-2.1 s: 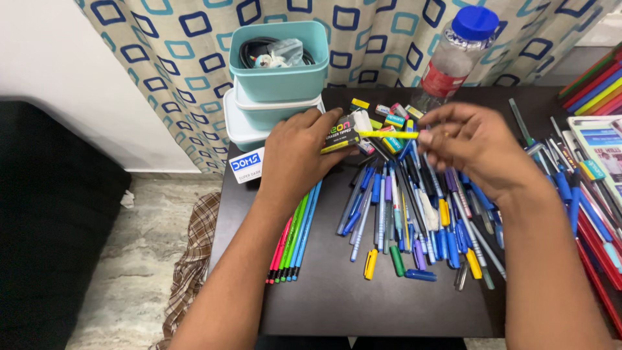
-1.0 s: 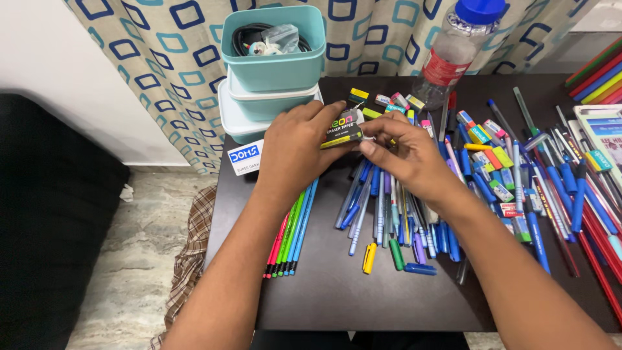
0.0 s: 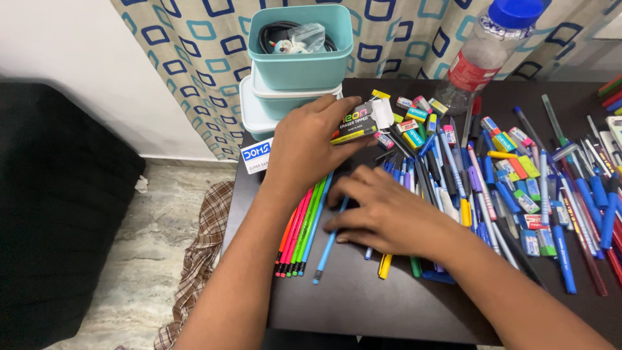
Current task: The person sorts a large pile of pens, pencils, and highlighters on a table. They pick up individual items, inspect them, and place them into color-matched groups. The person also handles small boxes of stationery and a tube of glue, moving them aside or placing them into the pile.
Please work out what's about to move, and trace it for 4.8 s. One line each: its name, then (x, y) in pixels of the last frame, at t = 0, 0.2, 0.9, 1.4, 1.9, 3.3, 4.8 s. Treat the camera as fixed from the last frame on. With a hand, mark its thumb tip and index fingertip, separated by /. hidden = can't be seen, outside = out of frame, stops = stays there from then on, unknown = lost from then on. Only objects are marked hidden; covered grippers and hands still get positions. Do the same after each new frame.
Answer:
neon blue pencil: (331, 236) (330, 241) (436, 121) (437, 132) (425, 117) hidden hidden
neon blue pencil: (316, 221) (316, 221) (316, 221) (316, 221) (316, 221) (316, 221) (534, 90)
left hand: (372, 141)/(357, 98) (372, 144)/(358, 102) (368, 145)/(355, 102) (375, 156)/(367, 112) (375, 155)/(367, 113) (371, 142)/(355, 99) (375, 154)/(365, 114)
right hand: (343, 245)/(328, 230) (346, 240)/(331, 237) (438, 127)/(430, 118) (423, 144)/(399, 126) (426, 122)/(434, 98) (380, 160)/(384, 145) (481, 88)/(476, 80)

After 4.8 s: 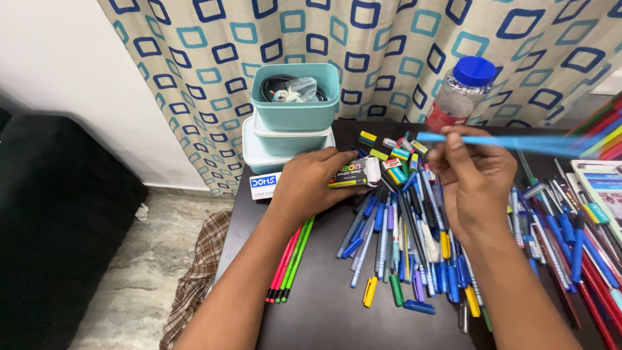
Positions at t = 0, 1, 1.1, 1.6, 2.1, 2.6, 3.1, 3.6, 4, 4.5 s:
neon blue pencil: (496, 142) (448, 139) (442, 144) (393, 155) hidden hidden hidden hidden hidden hidden
neon green pencil: (301, 248) (301, 248) (301, 248) (301, 248) (301, 248) (301, 248) (301, 248) (322, 252) (351, 210) (426, 179)
left hand: (363, 191)/(355, 156) (373, 197)/(364, 159) (373, 197)/(364, 159) (372, 193)/(361, 154) (368, 190)/(357, 150) (363, 181)/(348, 143) (358, 178)/(345, 140) (363, 184)/(351, 148) (358, 191)/(358, 154) (368, 194)/(360, 160)
right hand: (452, 138)/(448, 130) (423, 149)/(511, 121) (424, 147)/(500, 126) (415, 150)/(441, 144) (371, 176)/(369, 170) (398, 171)/(396, 181) (319, 276)/(316, 251) (326, 270)/(315, 262) (367, 220)/(357, 209) (417, 183)/(412, 171)

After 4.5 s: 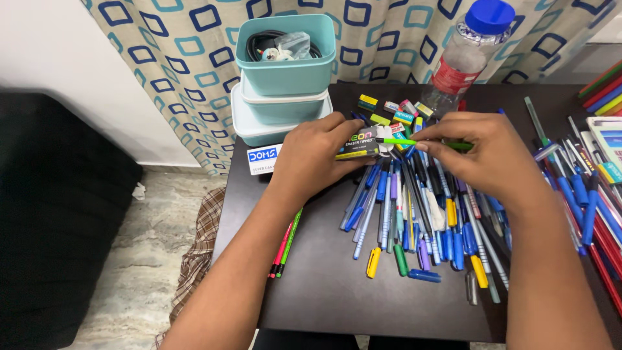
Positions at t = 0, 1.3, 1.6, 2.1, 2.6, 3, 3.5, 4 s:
DOMS neon pencil box: (323, 150) (322, 147) (321, 145) (323, 149) (318, 147) (305, 136) (309, 143) (309, 143)
neon green pencil: (432, 144) (406, 132) (399, 122) (385, 128) hidden hidden hidden hidden
neon green pencil: (294, 227) (294, 227) (294, 227) (294, 227) (294, 227) (294, 227) (317, 228) (421, 123)
left hand: (371, 163)/(362, 126) (370, 158)/(354, 120) (368, 154)/(354, 116) (371, 159)/(357, 122) (369, 156)/(355, 117) (351, 147)/(340, 108) (353, 156)/(346, 119) (355, 156)/(342, 119)
right hand: (424, 149)/(418, 135) (423, 118)/(439, 102) (432, 114)/(432, 107) (404, 124)/(417, 115) (381, 139)/(370, 139) (334, 221)/(328, 198) (328, 241)/(315, 233) (424, 128)/(422, 116)

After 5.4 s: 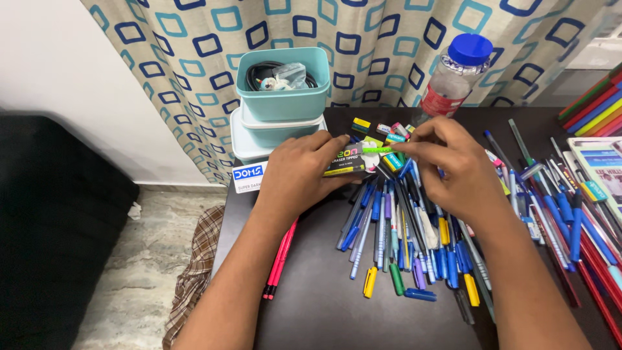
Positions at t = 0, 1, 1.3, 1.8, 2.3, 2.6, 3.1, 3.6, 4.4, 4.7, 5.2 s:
DOMS neon pencil box: (311, 167) (316, 168) (314, 168) (314, 169) (311, 168) (310, 172) (308, 174) (307, 174) (313, 172) (325, 173) (341, 175)
neon green pencil: (408, 149) (394, 158) (382, 143) hidden hidden hidden hidden hidden hidden hidden hidden
neon pink pencil: (289, 243) (289, 243) (289, 243) (289, 243) (289, 243) (289, 243) (297, 249) (428, 166) (440, 119) (437, 132) (464, 122)
left hand: (358, 181)/(347, 140) (364, 183)/(350, 143) (363, 183)/(350, 144) (365, 184)/(351, 144) (351, 179)/(345, 143) (357, 181)/(348, 152) (358, 183)/(334, 156) (335, 176)/(331, 154) (358, 180)/(338, 155) (355, 189)/(359, 150) (375, 195)/(370, 149)
right hand: (419, 161)/(395, 146) (418, 138)/(420, 134) (413, 139)/(421, 130) (377, 158)/(371, 155) (336, 217)/(347, 206) (308, 283)/(291, 249) (315, 272)/(308, 267) (434, 140)/(428, 128) (412, 142)/(474, 99) (412, 140)/(525, 95) (426, 129)/(545, 97)

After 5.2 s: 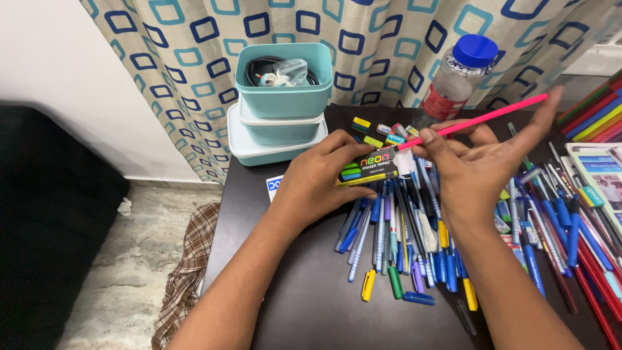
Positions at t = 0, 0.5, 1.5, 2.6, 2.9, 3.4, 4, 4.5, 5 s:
neon pink pencil: (470, 122) (464, 126) (398, 144) hidden hidden hidden hidden hidden hidden
neon pink pencil: hidden hidden hidden (278, 251) (302, 256) (463, 168) (469, 105) (456, 117) (453, 121)
left hand: (376, 196)/(371, 149) (375, 191)/(368, 142) (373, 190)/(368, 144) (366, 191)/(367, 149) (366, 192)/(365, 151) (369, 186)/(363, 145) stops
right hand: (429, 129)/(551, 98) (450, 122)/(530, 102) (410, 138)/(420, 125) (300, 292)/(280, 265) (312, 282)/(298, 275) (476, 136)/(476, 111) (422, 129)/(435, 111) (416, 140)/(523, 90) (427, 133)/(512, 92)

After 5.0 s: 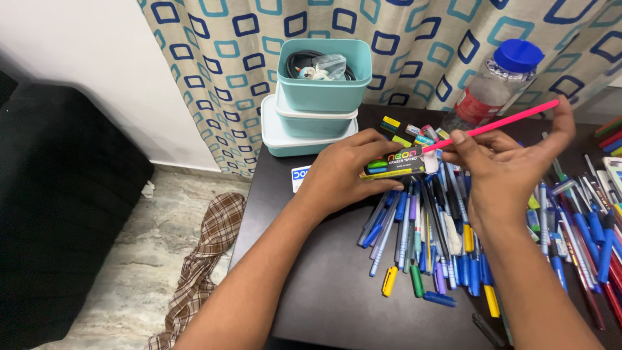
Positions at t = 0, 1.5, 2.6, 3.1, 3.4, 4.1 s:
DOMS neon pencil box: (367, 168) (366, 167) (347, 159) (340, 159) (339, 158) (344, 163)
neon pink pencil: (491, 126) (442, 138) hidden hidden hidden hidden
neon orange pencil: (298, 231) (298, 231) (298, 231) (298, 223) (309, 235) (452, 153)
left hand: (399, 188)/(400, 148) (401, 186)/(375, 153) (384, 180)/(362, 136) (374, 175)/(355, 133) (373, 176)/(356, 133) (378, 179)/(377, 139)
right hand: (460, 137)/(552, 102) (451, 139)/(482, 123) (420, 158)/(406, 139) (321, 269)/(302, 251) (316, 269)/(304, 255) (444, 164)/(426, 150)

